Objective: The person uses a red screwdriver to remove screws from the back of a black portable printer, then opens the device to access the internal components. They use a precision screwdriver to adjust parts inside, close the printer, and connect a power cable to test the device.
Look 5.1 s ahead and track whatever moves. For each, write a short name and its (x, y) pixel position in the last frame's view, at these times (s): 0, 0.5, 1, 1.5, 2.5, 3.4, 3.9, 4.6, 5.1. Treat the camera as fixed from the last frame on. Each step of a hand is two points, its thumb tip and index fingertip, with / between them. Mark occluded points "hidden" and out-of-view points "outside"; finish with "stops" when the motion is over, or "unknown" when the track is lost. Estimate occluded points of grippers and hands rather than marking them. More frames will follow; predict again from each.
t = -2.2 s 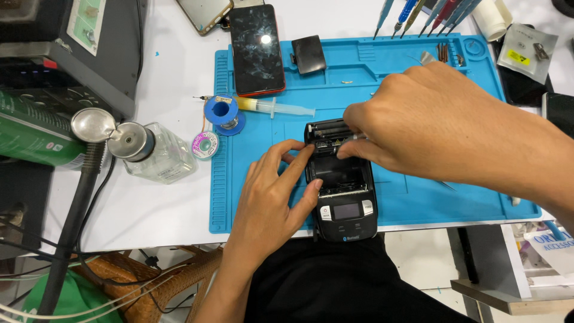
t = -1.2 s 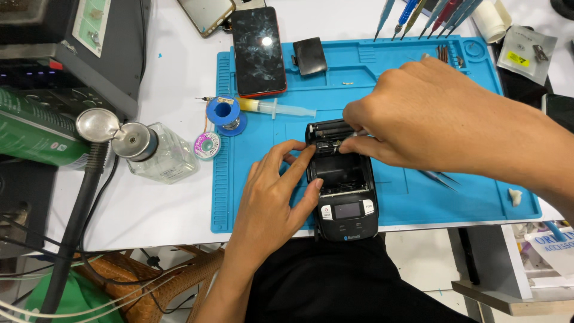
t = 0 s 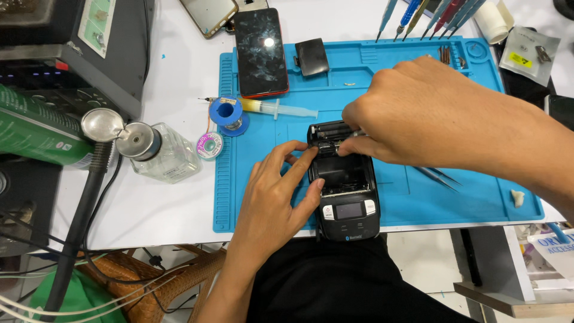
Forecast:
black portable printer: (345, 184) (345, 184) (345, 184) (345, 184) (348, 187) (366, 186) (358, 189) (350, 189) (350, 189)
silver precision screwdriver: (358, 134) (355, 139) (354, 139) (356, 140) (493, 127) (452, 149) stops
white paper roll: (492, 22) (492, 22) (492, 22) (492, 22) (492, 22) (526, 12) (509, 11) (344, 175) (345, 171)
left hand: (322, 187)/(319, 156) (321, 186)/(318, 157) (322, 187)/(319, 157) (322, 186)/(319, 156) (322, 184)/(310, 162) (340, 165)/(319, 113) (333, 170)/(314, 121) (307, 169)/(313, 127) (306, 169)/(309, 126)
right hand: (351, 153)/(389, 138) (359, 166)/(359, 134) (362, 157)/(359, 136) (360, 163)/(367, 141) (486, 135)/(485, 122) (520, 44)/(550, 32) (501, 37)/(517, 33) (362, 187)/(354, 172) (355, 185)/(347, 168)

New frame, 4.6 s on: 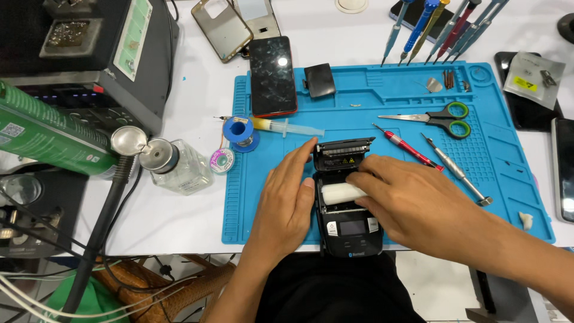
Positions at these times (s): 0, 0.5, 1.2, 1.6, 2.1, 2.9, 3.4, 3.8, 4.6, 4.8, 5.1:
black portable printer: (349, 205) (349, 205) (357, 207) (358, 208) (357, 208) (353, 205) (353, 212) (351, 211) (356, 207) (369, 197) (416, 190)
white paper roll: (343, 192) (345, 188) (365, 190) (364, 189) (364, 194) (348, 188) hidden hidden hidden hidden hidden
left hand: (309, 185)/(315, 146) (308, 185)/(312, 145) (345, 197)/(361, 191) (336, 201)/(359, 191) (355, 204)/(354, 201) (316, 171)/(319, 127) (336, 201)/(338, 174) (337, 202)/(337, 172) (355, 193)/(341, 161) (376, 187)/(354, 154) (406, 200)/(389, 137)
right hand: (362, 203)/(355, 189) (356, 202)/(348, 185) (376, 212)/(364, 177) (382, 197)/(363, 180) (382, 195)/(391, 186) (393, 178)/(387, 135) (373, 199)/(357, 171) (365, 201)/(355, 172) (371, 207)/(366, 171) (367, 241)/(395, 145) (417, 220)/(424, 136)

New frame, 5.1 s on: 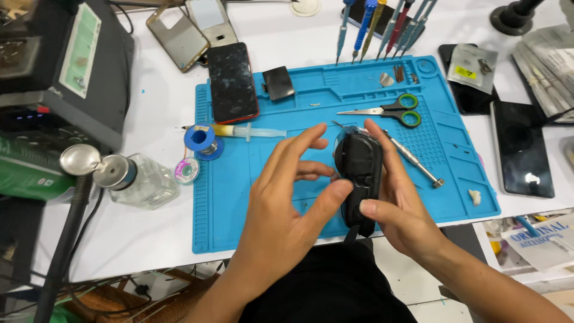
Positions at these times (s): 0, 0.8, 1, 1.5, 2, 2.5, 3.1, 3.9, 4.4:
black portable printer: (360, 179) (379, 185) (380, 186) (396, 185) (401, 178) (379, 193) (382, 184) (385, 189) (392, 179)
black battery cover: (278, 83) (278, 83) (278, 83) (280, 84) (361, 183) (376, 210) (388, 211) (387, 213) (371, 197)
left hand: (345, 190)/(326, 133) (309, 221)/(305, 225) (248, 153)/(293, 82) (278, 103)/(270, 91) (354, 207)/(373, 161) (363, 217)/(402, 209) (386, 247)/(398, 196) (403, 247)/(379, 203) (403, 264)/(368, 204)
right hand: (363, 207)/(369, 129) (393, 210)/(378, 134) (398, 201)/(374, 149) (427, 191)/(379, 156) (437, 164)/(387, 166) (390, 173)/(355, 191) (412, 173)/(356, 149) (429, 194)/(353, 162) (420, 192)/(365, 152)

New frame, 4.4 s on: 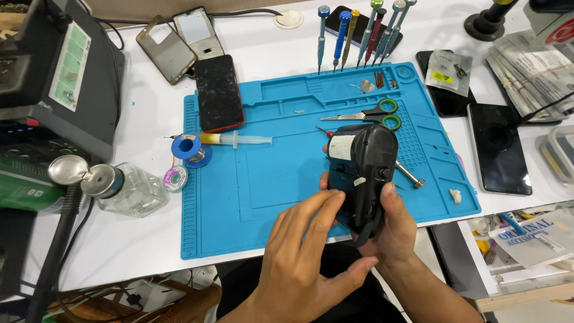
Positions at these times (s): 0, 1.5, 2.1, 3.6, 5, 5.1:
black portable printer: (362, 177) (192, 230) (145, 270) (116, 298) outside outside
black power cable: hidden hidden hidden outside outside (78, 271)
left hand: (375, 259)/(341, 202) outside outside outside outside/(88, 306) outside/(156, 306)
right hand: (389, 189)/(342, 154) (199, 248)/(184, 245) (147, 303)/(147, 274) outside/(121, 301) outside outside

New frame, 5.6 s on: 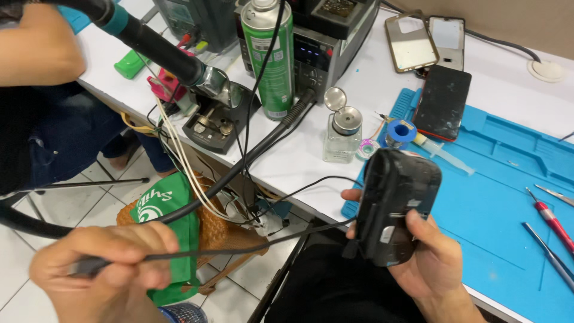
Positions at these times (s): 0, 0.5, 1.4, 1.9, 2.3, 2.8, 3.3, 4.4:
black portable printer: (397, 206) (480, 228) (507, 240) (510, 239) (523, 237) (538, 242) (512, 228) (497, 216)
black power cable: (224, 251) (435, 259) (512, 263) (488, 257) (466, 247) (473, 247) (447, 228) (439, 207)
left hand: (128, 277)/(136, 257) (431, 281)/(445, 257) (503, 270)/(499, 263) (493, 271)/(475, 266) (465, 258)/(439, 260) (470, 258)/(448, 260) (465, 241)/(448, 239) (448, 219)/(451, 212)
right hand: (412, 217)/(374, 180) (515, 237)/(446, 223) (545, 254)/(486, 220) (543, 259)/(485, 232) (530, 262)/(492, 227) (529, 266)/(498, 227) (563, 247)/(514, 206) outside/(490, 197)

